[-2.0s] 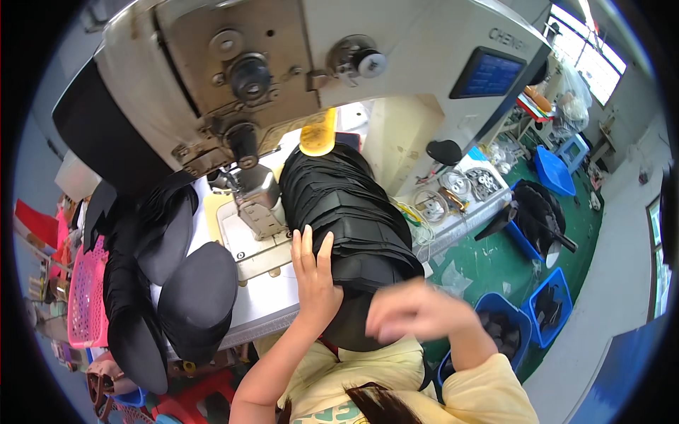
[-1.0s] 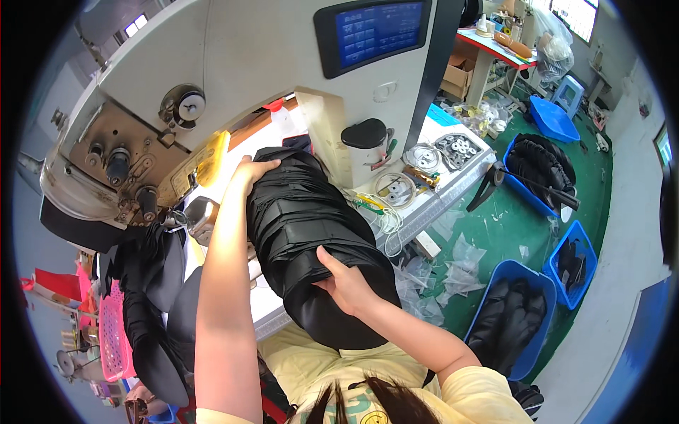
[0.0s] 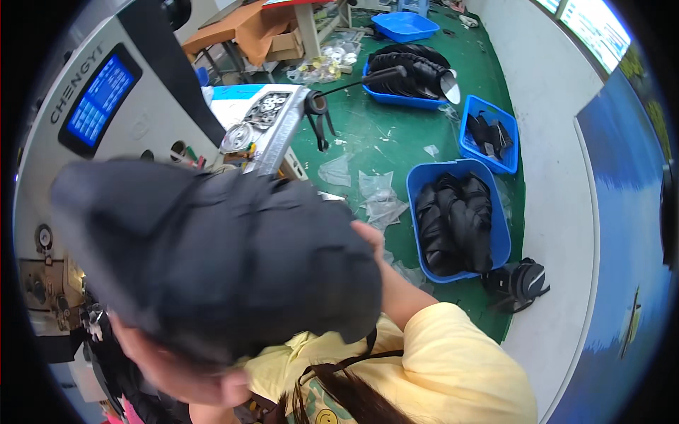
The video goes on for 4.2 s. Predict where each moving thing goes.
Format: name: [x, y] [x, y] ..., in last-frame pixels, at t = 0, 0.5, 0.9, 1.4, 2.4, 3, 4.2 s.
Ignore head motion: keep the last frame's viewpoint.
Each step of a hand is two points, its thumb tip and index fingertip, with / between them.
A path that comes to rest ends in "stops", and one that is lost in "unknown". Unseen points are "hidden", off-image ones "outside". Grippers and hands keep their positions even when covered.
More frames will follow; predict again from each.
long nested stack of black shoe uppers: [217, 260] [449, 233] [460, 218] [434, 223] hidden hidden hidden
left hand: [235, 370]/[117, 319] [424, 265]/[397, 211] [326, 262]/[317, 248] [285, 290]/[280, 282] outside/[214, 419] outside [189, 408]/[176, 400]
right hand: [351, 228]/[313, 229] [487, 246]/[470, 230] [488, 237]/[477, 227] [452, 217]/[447, 225] [177, 397]/[170, 383] [200, 419]/[188, 413] [173, 368]/[158, 366]

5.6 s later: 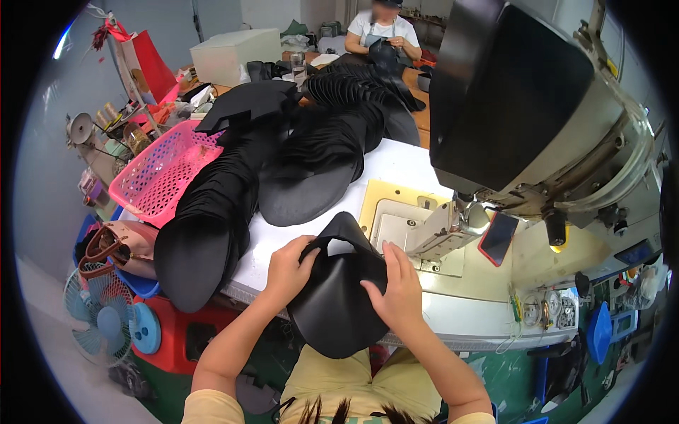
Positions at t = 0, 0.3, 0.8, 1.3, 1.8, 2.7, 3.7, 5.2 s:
small bundle of black shoe uppers: [306, 191] [306, 191] [316, 186] [315, 194] [302, 203] [302, 176] [248, 223] [222, 300]
left hand: [316, 252]/[313, 235] [318, 252]/[317, 211] [319, 150]/[321, 134] [324, 142]/[323, 140] [296, 144]/[296, 136] [307, 119]/[293, 114] [192, 169]/[217, 179] [165, 306]/[188, 286]
right hand: [374, 278]/[389, 242] [386, 276]/[400, 242] [387, 286]/[402, 265] [332, 191]/[331, 178] [321, 204]/[324, 196] [341, 129]/[328, 131] [282, 223]/[272, 206] [194, 350]/[211, 308]

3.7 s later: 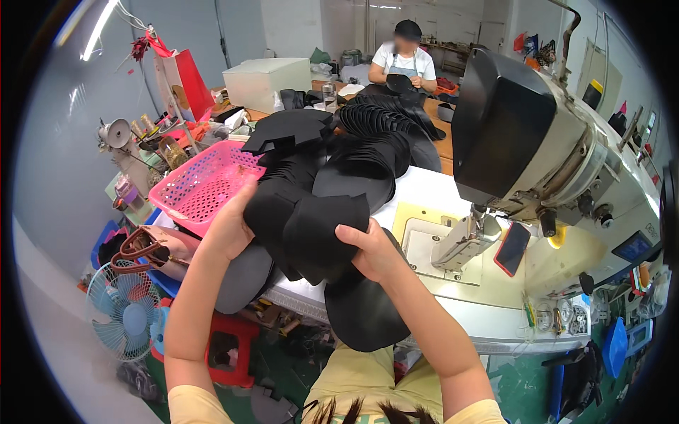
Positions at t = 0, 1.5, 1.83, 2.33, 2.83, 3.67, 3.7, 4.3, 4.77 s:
small bundle of black shoe uppers: [306, 228] [276, 298] [268, 310] [240, 323] [245, 281] [307, 286] [308, 288] [351, 347] [371, 319]
left hand: [255, 181]/[275, 191] [217, 297]/[239, 283] [223, 332]/[236, 317] [249, 373]/[223, 348] [227, 331]/[219, 317] [265, 323]/[252, 309] [265, 325]/[251, 310] [284, 330]/[278, 315] [325, 287]/[322, 276]
right hand: [338, 227]/[325, 215] [245, 336]/[260, 303] [250, 331]/[255, 306] [244, 353]/[238, 337] [271, 331]/[253, 307] [335, 329]/[325, 305] [338, 330]/[327, 307] [396, 353]/[387, 331] [405, 307]/[408, 288]

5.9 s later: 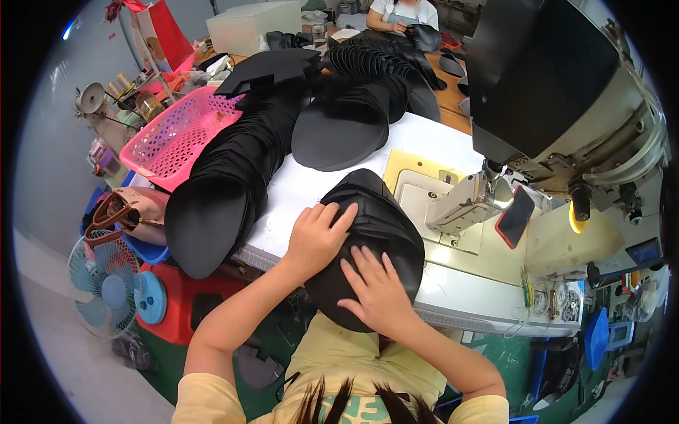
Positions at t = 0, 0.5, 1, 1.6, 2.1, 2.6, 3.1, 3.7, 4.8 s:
small bundle of black shoe uppers: [338, 137] [338, 137] [338, 137] [343, 109] [261, 56] [176, 266] [184, 298] [239, 299] [271, 281]
left hand: [339, 230]/[348, 202] [341, 228]/[346, 204] [348, 125]/[349, 95] [357, 73]/[357, 70] [289, 94]/[282, 55] [82, 247]/[108, 216] [187, 388]/[148, 325] [259, 387]/[227, 352] [253, 317]/[243, 299]
right hand: [345, 300]/[348, 264] [342, 303]/[354, 258] [423, 265]/[422, 264] [431, 248]/[431, 247] [309, 58]/[286, 67] [105, 260]/[118, 225] [162, 338]/[161, 300] [269, 367]/[255, 358] [322, 338]/[302, 317]

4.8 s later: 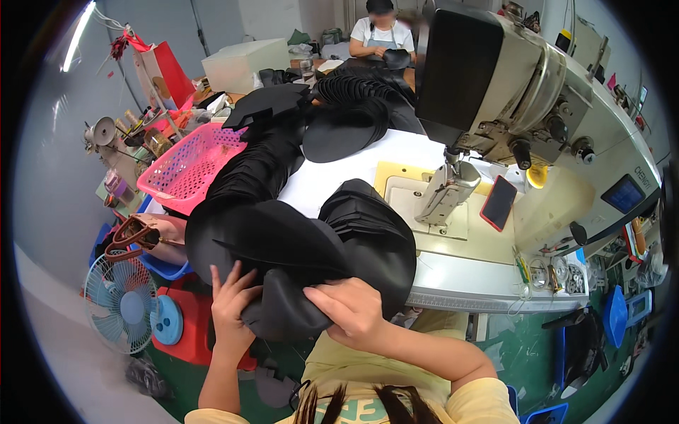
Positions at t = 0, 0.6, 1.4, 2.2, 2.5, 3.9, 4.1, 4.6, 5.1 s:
small bundle of black shoe uppers: [284, 270] [307, 263] [339, 293] [372, 292] [370, 290] stops
small bundle of black shoe uppers: [344, 132] [344, 132] [344, 132] [344, 132] [344, 132] [344, 132] [344, 132] [341, 142] [367, 91]
left hand: [269, 302]/[260, 288] [305, 304]/[290, 285] [283, 302]/[286, 276] [343, 289]/[333, 280] [336, 257]/[329, 246] [340, 229]/[328, 193] [340, 162]/[344, 140] [386, 133]/[391, 128] [337, 73]/[335, 72]
right hand: [330, 313]/[311, 287] [353, 280]/[345, 253] [393, 300]/[388, 275] [407, 286]/[405, 270] [402, 262]/[402, 247] [418, 275]/[418, 267] [439, 268]/[438, 263] stops

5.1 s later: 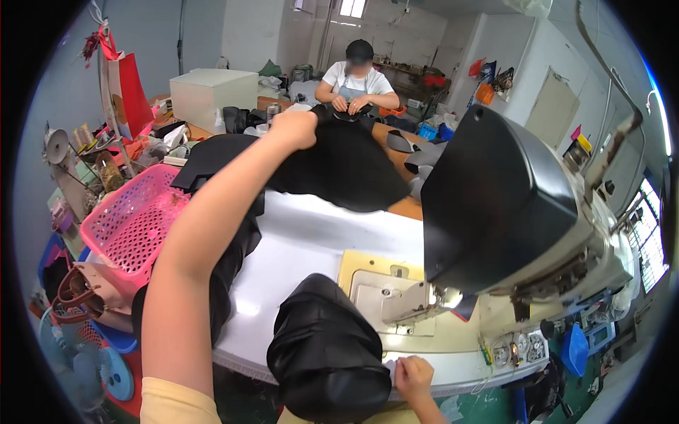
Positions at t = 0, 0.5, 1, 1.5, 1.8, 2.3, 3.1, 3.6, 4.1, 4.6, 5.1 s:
small bundle of black shoe uppers: [337, 164] [302, 242] [306, 239] [308, 234] [308, 235] [302, 240] [259, 267] [209, 293] [234, 324] [227, 316] [237, 300]
left hand: [306, 139]/[303, 135] [265, 223]/[269, 230] [246, 263]/[265, 264] [266, 240]/[277, 236] [259, 238]/[269, 235] [248, 240]/[260, 240] [137, 316]/[147, 297] [274, 370]/[233, 342] [227, 354]/[211, 333] [252, 391]/[211, 353] [233, 362]/[218, 349]
right hand: [400, 360]/[402, 361] [326, 290]/[330, 278] [279, 228]/[300, 220] [294, 231]/[300, 238] [294, 227]/[299, 236] [266, 258]/[285, 240] [207, 309]/[210, 291] [273, 339]/[254, 321] [266, 352]/[264, 334] [277, 339]/[255, 309] [270, 346]/[265, 326]

